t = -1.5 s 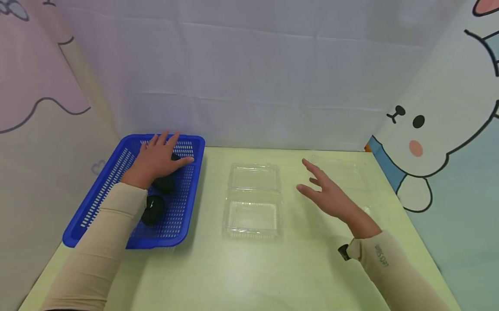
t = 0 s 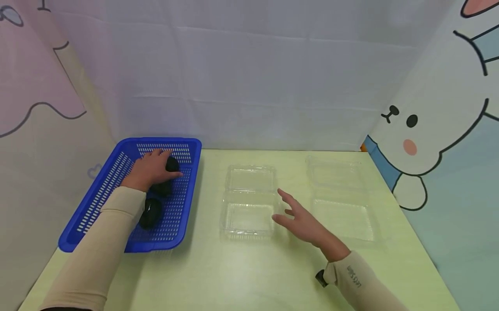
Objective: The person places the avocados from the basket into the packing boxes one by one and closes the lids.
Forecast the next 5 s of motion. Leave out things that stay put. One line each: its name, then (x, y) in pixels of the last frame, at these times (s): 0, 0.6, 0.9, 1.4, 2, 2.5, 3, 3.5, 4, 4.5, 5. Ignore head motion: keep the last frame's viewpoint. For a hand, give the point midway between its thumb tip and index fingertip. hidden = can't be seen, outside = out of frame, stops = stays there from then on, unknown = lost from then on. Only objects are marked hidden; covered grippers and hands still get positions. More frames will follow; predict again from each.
dark green avocado: (171, 165) (171, 165) (171, 165) (172, 165) (171, 167) (169, 170) (170, 172) (170, 171) (169, 169) (170, 161) (180, 152)
left hand: (175, 163) (174, 164) (175, 163) (174, 165) (172, 167) (172, 171) (172, 174) (172, 174) (171, 172) (173, 163) (185, 155)

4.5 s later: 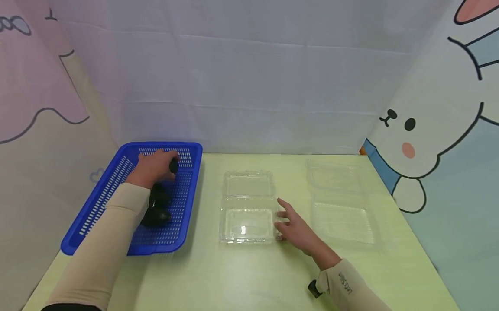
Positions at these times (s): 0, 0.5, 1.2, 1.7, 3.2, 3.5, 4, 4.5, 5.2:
dark green avocado: (172, 165) (182, 155) (195, 158) (208, 167) (239, 205) (239, 208) (239, 213) (240, 216) (240, 219)
left hand: (175, 167) (187, 159) (200, 164) (213, 176) (240, 217) (240, 220) (240, 223) (241, 227) (241, 228)

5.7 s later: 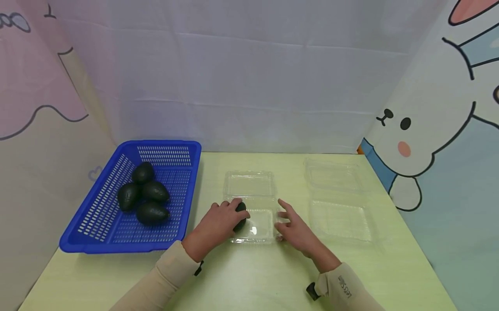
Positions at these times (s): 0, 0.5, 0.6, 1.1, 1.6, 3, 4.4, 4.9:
left hand: (240, 226) (241, 224) (241, 223) (240, 217) (232, 206) (203, 177) (173, 158) (169, 159)

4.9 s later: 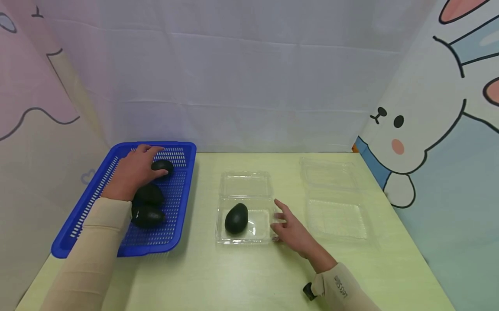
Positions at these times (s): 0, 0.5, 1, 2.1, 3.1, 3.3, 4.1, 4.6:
dark green avocado: (161, 168) (161, 168) (161, 168) (161, 168) (159, 176) (158, 176) (153, 173) (148, 169)
left hand: (164, 161) (163, 163) (163, 165) (163, 168) (165, 177) (165, 178) (164, 176) (168, 167)

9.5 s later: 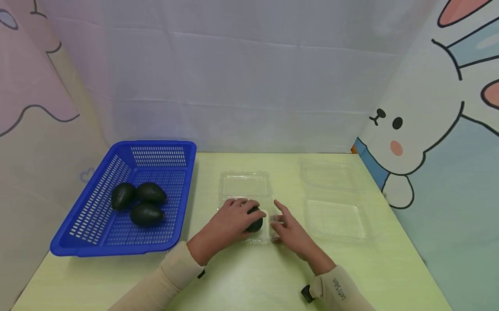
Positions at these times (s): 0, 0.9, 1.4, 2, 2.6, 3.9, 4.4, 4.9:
left hand: (257, 226) (255, 224) (252, 219) (250, 214) (246, 207) (233, 192) stops
right hand: (272, 211) (273, 211) (273, 211) (272, 211) (274, 206) (270, 190) (272, 187) (273, 185)

